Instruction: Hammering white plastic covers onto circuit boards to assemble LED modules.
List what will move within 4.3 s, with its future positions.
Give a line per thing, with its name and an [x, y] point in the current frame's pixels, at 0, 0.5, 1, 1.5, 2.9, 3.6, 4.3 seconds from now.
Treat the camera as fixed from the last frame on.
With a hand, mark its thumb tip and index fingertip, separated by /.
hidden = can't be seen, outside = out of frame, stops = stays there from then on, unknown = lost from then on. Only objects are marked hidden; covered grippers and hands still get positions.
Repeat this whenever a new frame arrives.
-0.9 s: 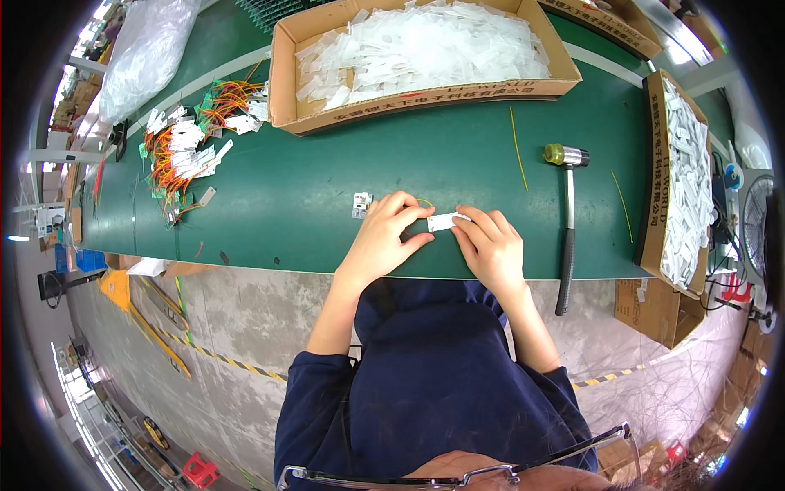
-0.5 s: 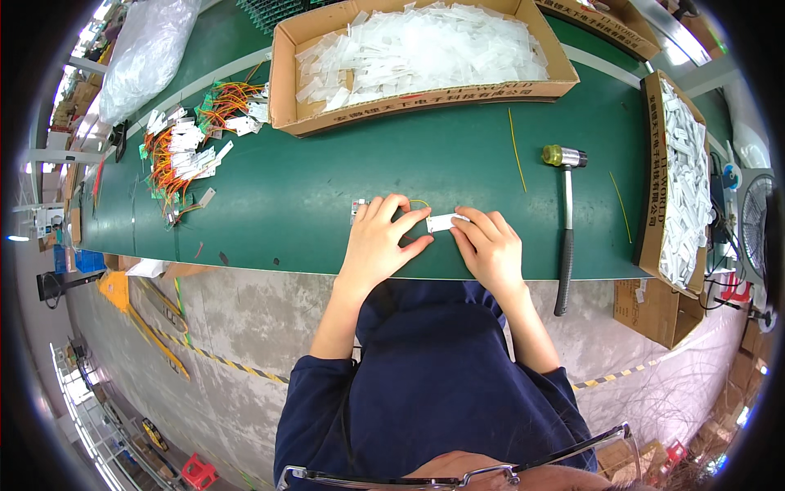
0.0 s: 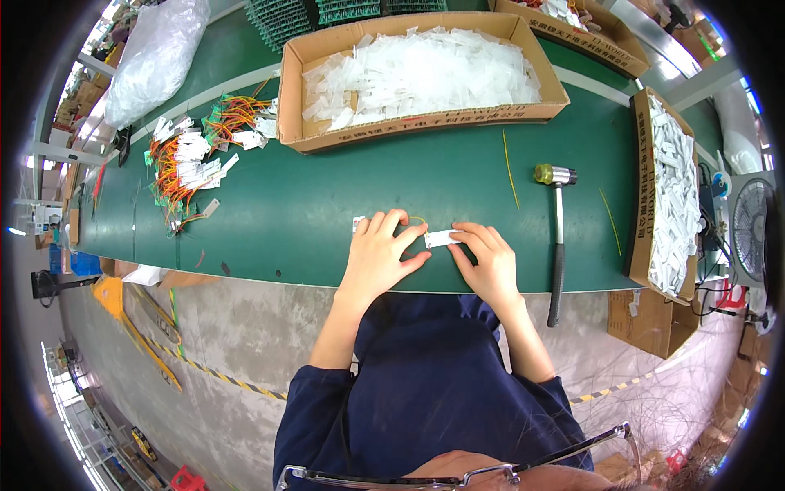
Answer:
clear plastic cover: hidden hidden hidden [502, 225] [444, 236] stops
right hand: [453, 245]/[455, 237] [458, 112]/[457, 106] [444, 89]/[462, 71] [493, 230]/[507, 210] [449, 246]/[445, 232] [453, 245]/[447, 227] [557, 264]/[570, 252]

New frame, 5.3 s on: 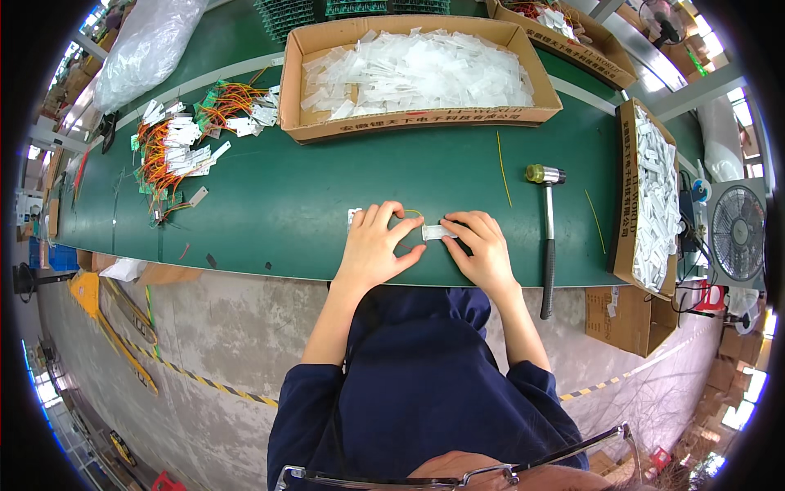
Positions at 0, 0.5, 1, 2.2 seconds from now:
right hand: [446, 237]/[447, 222] [441, 241]/[439, 222] [434, 241]/[430, 225] [434, 242]/[432, 226]

